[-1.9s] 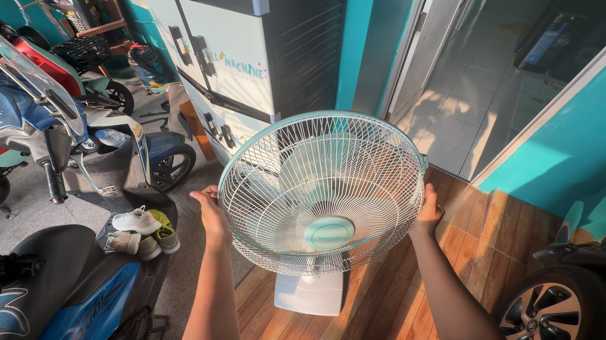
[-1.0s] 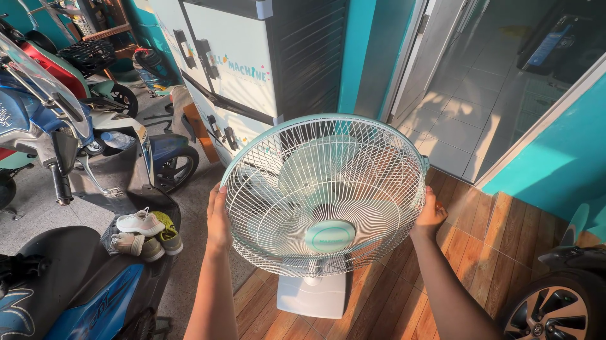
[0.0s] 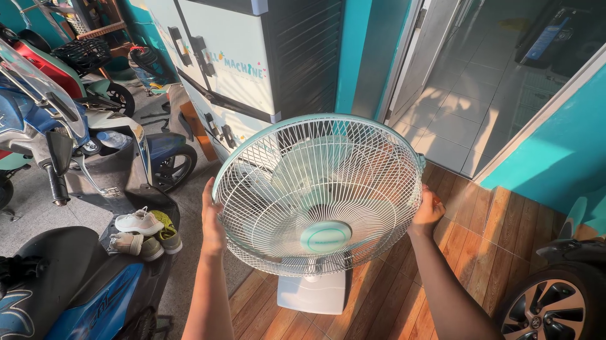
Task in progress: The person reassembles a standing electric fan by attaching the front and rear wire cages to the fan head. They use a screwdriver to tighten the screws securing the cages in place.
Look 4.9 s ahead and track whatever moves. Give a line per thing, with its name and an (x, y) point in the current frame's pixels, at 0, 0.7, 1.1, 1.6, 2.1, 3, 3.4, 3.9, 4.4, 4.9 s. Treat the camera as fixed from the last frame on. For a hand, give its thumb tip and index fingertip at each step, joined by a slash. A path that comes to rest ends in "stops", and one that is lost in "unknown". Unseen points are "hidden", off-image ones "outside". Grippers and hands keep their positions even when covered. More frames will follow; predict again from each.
white wire fan cage with teal rim: (320, 198) (323, 195) (323, 195) (321, 195) (320, 194) (323, 188) stops
left hand: (219, 204)/(215, 178) (220, 196)/(224, 185) (211, 192)/(223, 188) (199, 192)/(221, 187) (204, 191)/(215, 188) (213, 217)/(219, 208) (222, 230)/(233, 226) (241, 239)/(251, 232) (231, 244)/(247, 232) (232, 248)/(247, 232)
right hand: (426, 190)/(420, 186) (429, 188)/(418, 184) (429, 186)/(419, 182) (429, 185)/(420, 181) (428, 180)/(422, 189) (427, 182)/(423, 181) (429, 181)/(425, 181) (433, 184)/(428, 182) (430, 188)/(419, 188) (406, 227)/(394, 220)

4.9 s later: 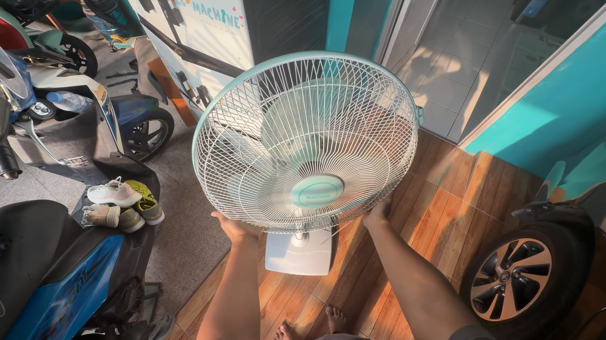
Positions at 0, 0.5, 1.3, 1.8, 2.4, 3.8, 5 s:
orange-handled screwdriver: hidden hidden hidden hidden hidden (325, 236) (341, 221)
left hand: (212, 214)/(228, 198) (237, 216)/(244, 202) (241, 220)/(273, 211) (239, 219)/(268, 205) (248, 220)/(271, 208) (237, 217)/(251, 203) (206, 199)/(215, 187)
right hand: (391, 186)/(379, 180) (379, 185)/(364, 172) (379, 186)/(364, 177) (376, 186)/(360, 177) (381, 187)/(362, 179) (376, 187)/(359, 182) (374, 184)/(360, 175)

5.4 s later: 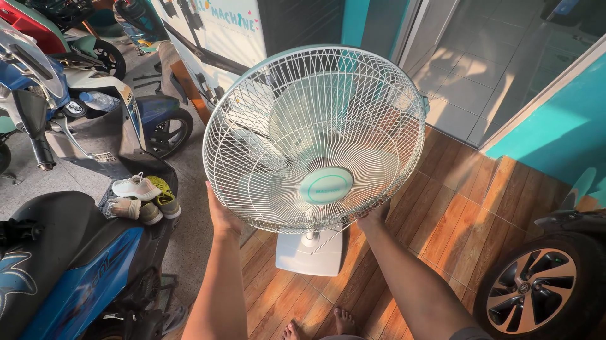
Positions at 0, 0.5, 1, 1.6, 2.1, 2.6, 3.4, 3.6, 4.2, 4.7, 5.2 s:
orange-handled screwdriver: (343, 229) (340, 234) (350, 218) hidden hidden hidden hidden hidden hidden hidden hidden
right hand: (385, 188)/(372, 178) (386, 187)/(374, 177) (392, 191)/(383, 191) (403, 177)/(391, 178) (407, 176)/(395, 173) (413, 163)/(400, 158) (412, 161)/(399, 152) stops

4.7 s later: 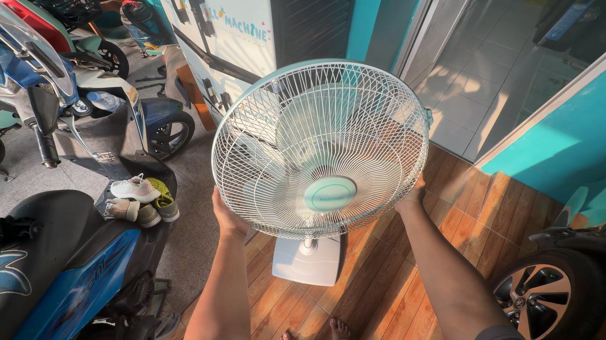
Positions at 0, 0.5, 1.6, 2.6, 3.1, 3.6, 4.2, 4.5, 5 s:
left hand: (216, 187)/(235, 177) (215, 187)/(235, 177) (215, 187)/(230, 178) (211, 166)/(213, 154) (210, 145)/(216, 145) (218, 140)/(216, 121) (228, 108)/(224, 119) (231, 110)/(227, 121) (230, 113)/(228, 121)
right hand: (417, 168)/(404, 159) (414, 166)/(402, 158) (430, 145)/(417, 140) (422, 143)/(420, 141) (423, 132)/(419, 126) (421, 126)/(418, 114) (418, 108)/(408, 104) (413, 105)/(408, 107) (415, 108)/(412, 109)

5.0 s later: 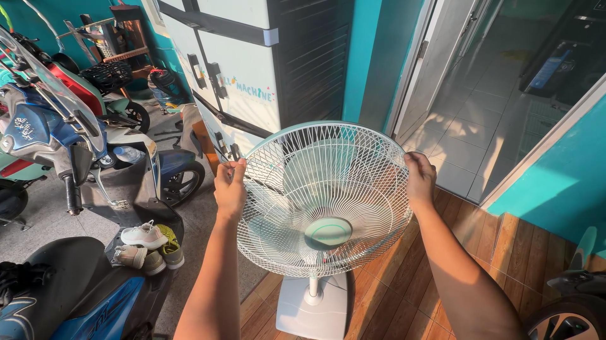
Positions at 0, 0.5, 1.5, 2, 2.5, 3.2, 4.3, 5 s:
orange-handled screwdriver: hidden hidden (435, 168) (417, 147) (363, 114) (328, 117) (328, 113) (381, 123)
left hand: (243, 163)/(240, 169) (243, 162)/(240, 169) (266, 169)/(249, 159) (264, 169)/(252, 166) (280, 182)/(249, 166) (285, 185)/(253, 172) (291, 182)/(259, 171) (289, 182)/(256, 172)
right hand: (407, 158)/(405, 158) (406, 154)/(405, 154) (401, 146)/(401, 143) (392, 138)/(389, 134) (302, 127)/(311, 124) (266, 144)/(288, 136) (274, 145)/(289, 136) (338, 123)/(340, 124)

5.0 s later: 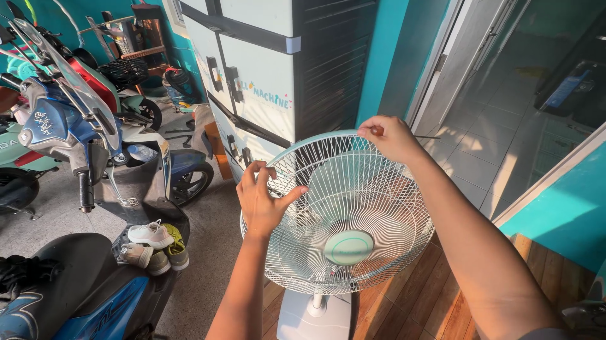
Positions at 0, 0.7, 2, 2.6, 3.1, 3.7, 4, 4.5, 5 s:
orange-handled screwdriver: (405, 135) (420, 138) (416, 143) (414, 140) (418, 143) (418, 142) (419, 143) (420, 144) (425, 144)
left hand: (308, 192)/(273, 180) (305, 189)/(273, 182) (264, 164)/(270, 167) (242, 192)/(246, 198) (241, 190)/(256, 194) (230, 222)/(240, 221) (234, 239)/(244, 232) (233, 232)/(250, 227) (232, 227)/(243, 236)
right hand: (359, 133)/(361, 133) (360, 141)/(367, 136) (367, 136)/(375, 137) (365, 134)/(374, 135) (369, 137)/(377, 138) stops

